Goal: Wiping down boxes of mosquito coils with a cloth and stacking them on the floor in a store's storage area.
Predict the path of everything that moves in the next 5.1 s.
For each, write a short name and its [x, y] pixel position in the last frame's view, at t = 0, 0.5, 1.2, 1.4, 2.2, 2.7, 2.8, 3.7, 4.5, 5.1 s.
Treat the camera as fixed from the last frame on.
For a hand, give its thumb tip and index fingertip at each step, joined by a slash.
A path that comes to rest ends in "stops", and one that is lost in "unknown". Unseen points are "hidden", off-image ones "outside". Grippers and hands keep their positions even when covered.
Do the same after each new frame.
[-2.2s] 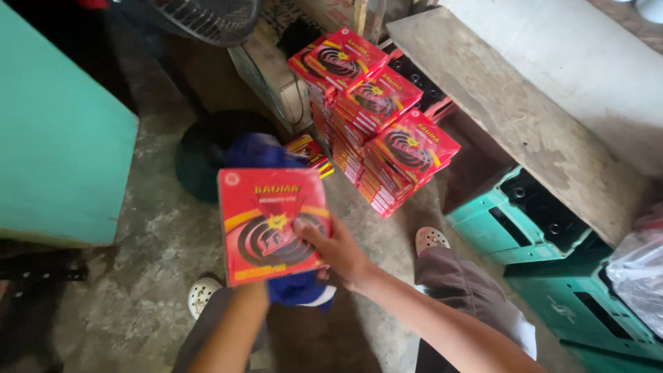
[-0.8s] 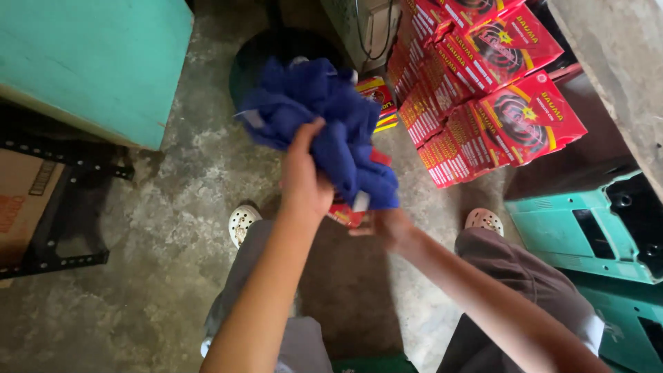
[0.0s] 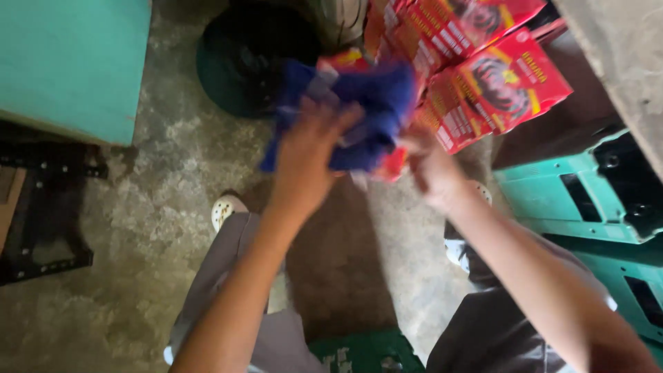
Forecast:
blue cloth with white trim: [342, 114] [274, 113] [241, 102] [230, 109] [292, 98] [361, 126] [359, 123] [341, 109] [338, 95] [386, 126]
red Baoma mosquito coil box: [368, 130] [320, 80] [353, 143] [348, 145] [344, 179] stops
red Baoma mosquito coil box: [512, 81] [512, 81] [512, 81] [512, 81] [512, 81] [546, 107] [570, 110] [377, 157] [361, 151] [366, 135]
left hand: [345, 168]/[359, 114] [287, 117]/[301, 113] [246, 121]/[238, 114] [235, 131]/[230, 124] [291, 107]/[278, 90] [353, 121]/[359, 117] [356, 120]/[359, 116] [368, 173]/[382, 115] [379, 160]/[388, 102] [393, 168]/[399, 109]
right hand: [402, 132]/[389, 119] [371, 113]/[360, 112] [379, 144]/[377, 138] [373, 143]/[370, 133] [441, 152]/[435, 154] [498, 125]/[489, 130] [509, 126]/[500, 130] [386, 149]/[375, 133] [379, 156]/[372, 137] [399, 146]/[380, 129]

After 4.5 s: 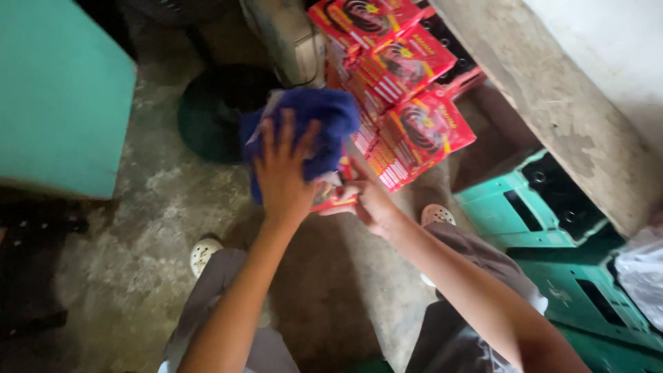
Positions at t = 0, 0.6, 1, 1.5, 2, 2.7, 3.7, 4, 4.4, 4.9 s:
blue cloth with white trim: [300, 135] [339, 153] [263, 124] [258, 120] [438, 204] [424, 154] [270, 238] [273, 183] [245, 149] [252, 234]
red Baoma mosquito coil box: [316, 171] [316, 160] [341, 157] [358, 176] [398, 222] [447, 279] [359, 313] [296, 220] [302, 171] [309, 185]
left hand: [340, 182]/[339, 136] [350, 185]/[346, 140] [282, 152]/[264, 125] [314, 154]/[283, 124] [434, 266]/[448, 203] [469, 257]/[526, 201] [288, 227]/[279, 221] [283, 226]/[254, 187] [273, 169]/[251, 156] [240, 226]/[248, 221]
right hand: [342, 179]/[335, 165] [356, 169]/[341, 158] [367, 184]/[361, 142] [341, 226]/[355, 152] [411, 187]/[390, 174] [444, 212]/[412, 201] [341, 325]/[355, 281] [336, 228]/[334, 195] [346, 178]/[336, 155] [334, 188]/[339, 177]

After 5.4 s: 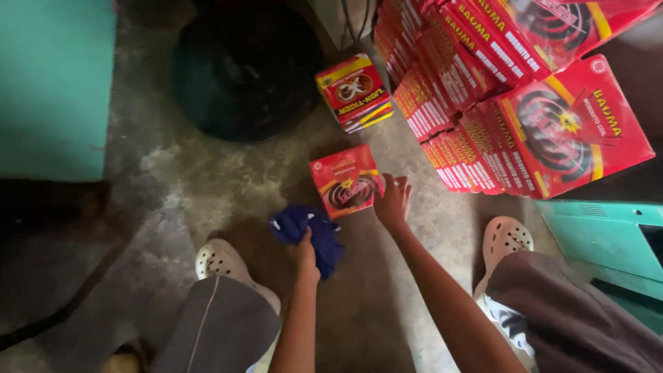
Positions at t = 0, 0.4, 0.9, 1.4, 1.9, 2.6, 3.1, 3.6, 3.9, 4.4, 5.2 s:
blue cloth with white trim: [308, 236] [317, 224] [331, 198] [448, 204] hidden hidden hidden hidden hidden hidden hidden
red Baoma mosquito coil box: [347, 180] [348, 195] [351, 238] stops
red Baoma mosquito coil box: [572, 126] [572, 126] [549, 149] outside hidden hidden hidden hidden hidden hidden [516, 313]
left hand: [306, 229]/[299, 232] [321, 223]/[318, 218] [326, 196]/[327, 189] [475, 223]/[457, 192] unknown
right hand: [374, 187]/[379, 170] [374, 199]/[377, 188] [537, 189]/[525, 192] [659, 234]/outside outside unknown

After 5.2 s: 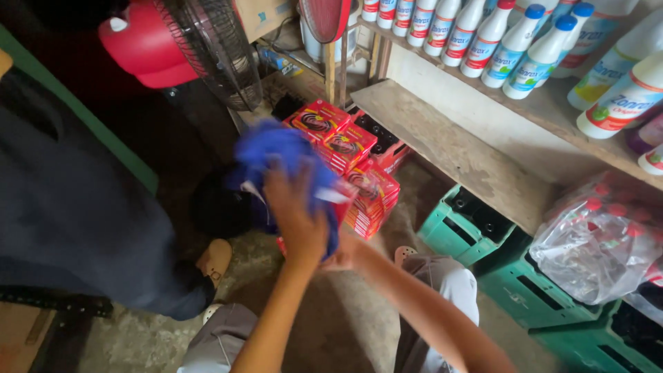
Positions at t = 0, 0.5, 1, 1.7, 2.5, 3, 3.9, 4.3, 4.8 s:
blue cloth with white trim: [285, 181] [303, 215] [294, 224] [233, 156] [334, 235] [335, 252] [321, 240] [320, 216] [277, 286]
red Baoma mosquito coil box: [311, 202] [316, 194] [350, 187] [354, 209] [413, 177] [414, 187] [357, 185] [343, 218] [310, 248]
left hand: [292, 192]/[288, 177] [309, 228]/[302, 193] [267, 202]/[275, 196] [213, 164]/[200, 149] [337, 246]/[328, 223] [325, 260]/[322, 238] [319, 251]/[321, 244] [322, 241]/[306, 220] [283, 283]/[292, 274]
right hand: [317, 216]/[308, 231] [318, 227]/[316, 243] [330, 218]/[312, 222] [338, 229]/[329, 235] [370, 197]/[356, 205] [378, 222]/[362, 230] [345, 199]/[331, 208] [335, 240]/[330, 231] [330, 248]/[331, 248]

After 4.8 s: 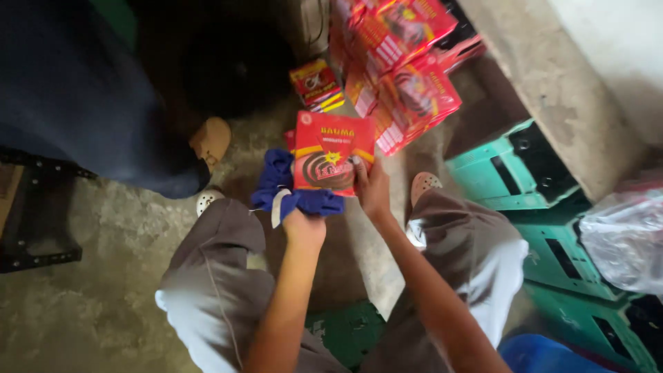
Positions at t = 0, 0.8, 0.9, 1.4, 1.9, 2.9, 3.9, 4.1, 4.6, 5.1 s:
blue cloth with white trim: [288, 193] [284, 206] [279, 195] [293, 169] [311, 128] [371, 153] [364, 147] [376, 157] [330, 146] [339, 171]
red Baoma mosquito coil box: [334, 154] [317, 146] [317, 146] [317, 148] stops
left hand: [296, 191]/[307, 181] [281, 206]/[287, 200] [283, 197]/[284, 193] [304, 166]/[301, 165] [303, 133]/[308, 126] [362, 150]/[353, 152] [342, 152]/[325, 140] [339, 155]/[320, 147] [290, 142]/[296, 134] [325, 165]/[313, 151]
right hand: [361, 160]/[359, 159] [338, 142]/[339, 137] [339, 144]/[344, 137] [337, 148]/[339, 144] [342, 127]/[342, 113] [394, 142]/[391, 121] [408, 134]/[405, 137] [412, 138]/[417, 135] [378, 198]/[367, 190] [362, 195]/[386, 153]

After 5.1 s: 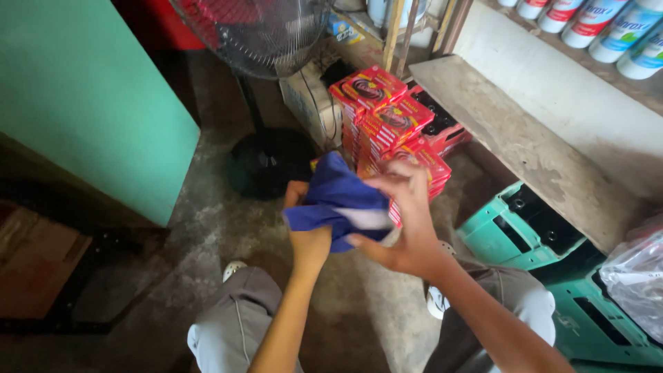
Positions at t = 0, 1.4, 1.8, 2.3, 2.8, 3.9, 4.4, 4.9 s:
blue cloth with white trim: [337, 203] [359, 220] [350, 236] [364, 203] [321, 222] [345, 204] [349, 226] [355, 208]
left hand: [326, 206]/[314, 191] [360, 244]/[350, 212] [335, 226]/[339, 209] [355, 229]/[352, 213] [332, 225]/[325, 211] [340, 209]/[338, 197] [353, 234]/[353, 221] [367, 228]/[366, 215]
right hand: [357, 220]/[375, 174] [376, 237]/[369, 229] [370, 251]/[362, 220] [364, 218]/[381, 200] [352, 258]/[338, 227] [416, 182]/[416, 187] [413, 173]/[409, 178] [434, 180]/[430, 183]

